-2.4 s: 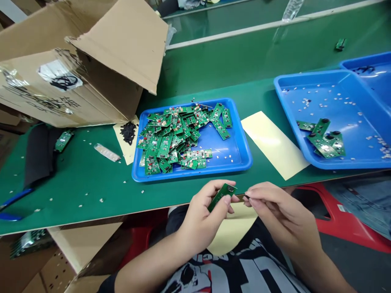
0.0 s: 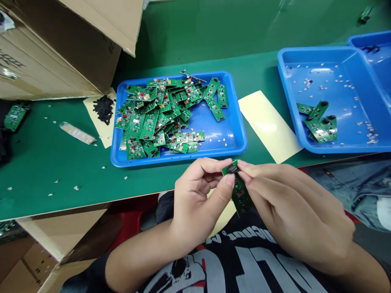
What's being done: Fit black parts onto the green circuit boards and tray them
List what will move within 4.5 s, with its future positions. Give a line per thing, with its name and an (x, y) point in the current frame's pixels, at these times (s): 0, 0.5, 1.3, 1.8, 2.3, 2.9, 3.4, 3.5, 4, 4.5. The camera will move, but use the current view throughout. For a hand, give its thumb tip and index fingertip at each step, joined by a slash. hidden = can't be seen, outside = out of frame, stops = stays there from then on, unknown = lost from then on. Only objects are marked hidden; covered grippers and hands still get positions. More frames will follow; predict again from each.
green circuit board: (238, 187) (234, 187) (229, 177) (229, 185) (223, 183) (216, 185) (200, 198) (198, 185) (205, 133) (220, 124)
thin black foam strip: (239, 171) (239, 168) (261, 176) (265, 162) (266, 161) (262, 166) (252, 187) (251, 180) (233, 162) (244, 156)
left hand: (238, 175)/(235, 170) (237, 174)/(234, 171) (224, 163)/(212, 164) (226, 165)/(220, 163) (223, 160)/(227, 156) (230, 187)/(249, 153) (228, 130)/(246, 130) (204, 98)/(237, 123) (217, 166)/(196, 135) (216, 154)/(208, 132)
right hand: (248, 179)/(240, 190) (248, 171)/(234, 165) (250, 170)/(246, 177) (247, 156)/(252, 165) (249, 157)/(253, 166) (244, 168)/(223, 155) (230, 192)/(224, 199) (233, 186)/(227, 194) (220, 165)/(212, 162) (236, 154)/(225, 156)

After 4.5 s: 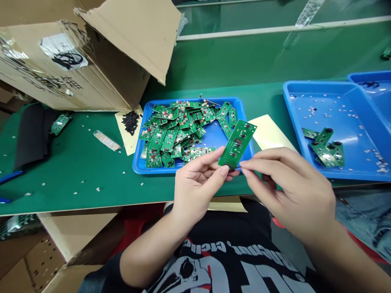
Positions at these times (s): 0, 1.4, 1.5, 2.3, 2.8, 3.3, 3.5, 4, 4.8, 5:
green circuit board: (237, 145) (236, 171) (237, 166) (233, 155) (234, 152) (254, 183) (257, 194) (244, 174) (213, 172) (214, 178)
thin black foam strip: (257, 173) (266, 181) (267, 185) (249, 180) (258, 172) (295, 188) (297, 187) (285, 172) (258, 171) (257, 171)
left hand: (233, 169)/(227, 150) (245, 192)/(233, 172) (240, 186)/(232, 176) (228, 172)/(230, 174) (227, 181)/(232, 181) (247, 214)/(246, 211) (259, 210)/(254, 200) (255, 209)/(273, 151) (224, 173)/(224, 168) (229, 172)/(233, 171)
right hand: (250, 170)/(240, 171) (249, 177)/(242, 181) (247, 181)/(246, 191) (253, 184)/(257, 197) (261, 173)/(264, 184) (262, 186)/(264, 204) (257, 182)/(267, 204) (258, 161)/(257, 175) (266, 170)/(241, 149) (261, 175)/(243, 181)

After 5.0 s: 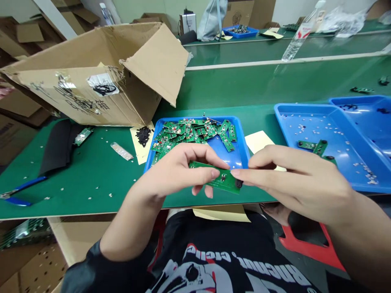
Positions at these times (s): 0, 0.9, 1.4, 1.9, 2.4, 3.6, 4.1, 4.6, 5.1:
green circuit board: (217, 177) (217, 161) (220, 165) (235, 161) (229, 166) (298, 174) (307, 159) stops
green circuit board: (227, 142) (227, 142) (227, 142) (227, 142) (227, 142) (227, 142) (227, 142) (254, 126) (286, 162)
thin black foam strip: (249, 173) (248, 176) (263, 177) hidden hidden (355, 177) (354, 194) (285, 178) (254, 165)
left hand: (228, 172)/(231, 172) (236, 182)/(227, 177) (237, 193)/(226, 183) (240, 192)/(233, 163) (232, 174)/(245, 159) (307, 161)/(308, 162) (289, 153)/(295, 150) (229, 147)/(232, 146) (264, 185)/(257, 162)
right hand: (251, 175)/(239, 180) (246, 177)/(243, 183) (243, 174)/(233, 168) (237, 178)/(229, 177) (240, 168)/(239, 179) (351, 169)/(357, 170) (346, 175)/(358, 178) (282, 166)/(280, 164) (254, 166)/(250, 165)

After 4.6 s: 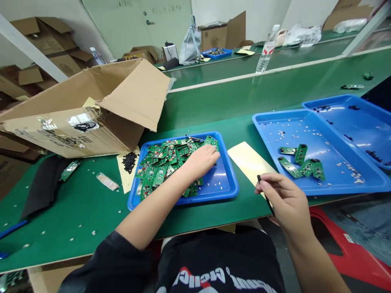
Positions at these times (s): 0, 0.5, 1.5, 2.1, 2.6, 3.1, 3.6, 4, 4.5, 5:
green circuit board: (212, 157) (223, 218) (220, 221) (219, 221) (218, 220) (210, 223) (206, 188) (199, 179) (198, 177) (203, 183)
thin black foam strip: (266, 195) (233, 185) (227, 201) (225, 201) (226, 197) hidden hidden hidden (236, 195) (234, 195)
left hand: (214, 165)/(217, 164) (239, 211)/(237, 181) (219, 209)/(226, 187) (221, 205)/(230, 193) (220, 201)/(226, 188) (221, 205)/(225, 183) (184, 175)/(220, 178) (212, 200)/(211, 180) (212, 201)/(211, 182) (213, 209)/(212, 188)
right hand: (261, 182)/(259, 181) (234, 187)/(229, 185) (234, 208)/(234, 219) (232, 209)/(231, 218) (230, 207)/(231, 217) (232, 204)/(221, 202) (228, 195)/(222, 198) (220, 197)/(210, 196) (228, 191)/(221, 192) (225, 201)/(216, 201)

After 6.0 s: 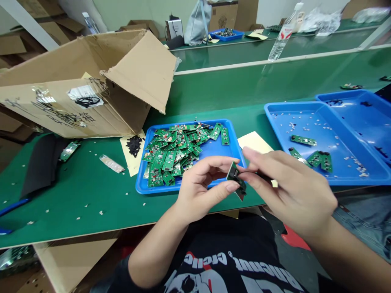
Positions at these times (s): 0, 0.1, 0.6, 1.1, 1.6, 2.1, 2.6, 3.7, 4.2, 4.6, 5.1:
green circuit board: (236, 181) (237, 180) (229, 179) (217, 188) (213, 159) (209, 148) (210, 152) (230, 168) (269, 169) (305, 162) (297, 157)
green circuit board: (225, 136) (225, 136) (225, 136) (225, 136) (225, 136) (225, 136) (225, 136) (225, 136) (225, 136) (225, 136) (232, 126)
thin black foam strip: (260, 174) (262, 173) (250, 173) (251, 175) (253, 176) (237, 161) (256, 165) hidden (288, 159) (295, 158) (301, 156)
left hand: (242, 187)/(242, 165) (240, 182)/(244, 165) (234, 173)/(241, 170) (228, 166)/(244, 154) (234, 188)/(206, 149) (223, 175)/(229, 169) (221, 182)/(226, 176) (230, 174)/(245, 160) (247, 162)/(253, 154) (301, 160)/(295, 158) (228, 141)/(221, 136)
right hand: (248, 170)/(235, 166) (247, 168)/(239, 163) (255, 176)/(249, 182) (252, 175)/(237, 182) (235, 173)/(232, 175) (248, 164)/(237, 159) (241, 166)/(240, 172) (245, 175)/(236, 173) (290, 146)/(283, 155) unknown

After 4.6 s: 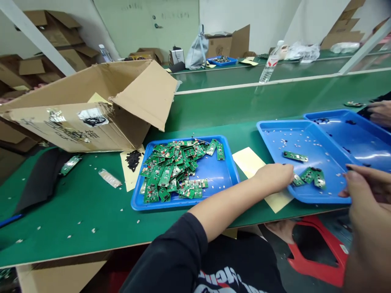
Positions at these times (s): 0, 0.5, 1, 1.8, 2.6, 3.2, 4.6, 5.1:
green circuit board: (297, 180) (288, 174) stops
green circuit board: (220, 151) (221, 149) (220, 166) (224, 226) (212, 210) (219, 210) (215, 209) (206, 220)
thin black foam strip: (284, 176) (292, 174) (255, 183) (244, 189) (242, 196) (243, 194) (246, 191) hidden
left hand: (295, 177)/(289, 175) (224, 157)/(218, 152) (211, 165)/(216, 161) (225, 211)/(234, 187) (224, 194)/(226, 180) (222, 195)/(231, 181) (221, 191)/(222, 166) (225, 205)/(233, 169)

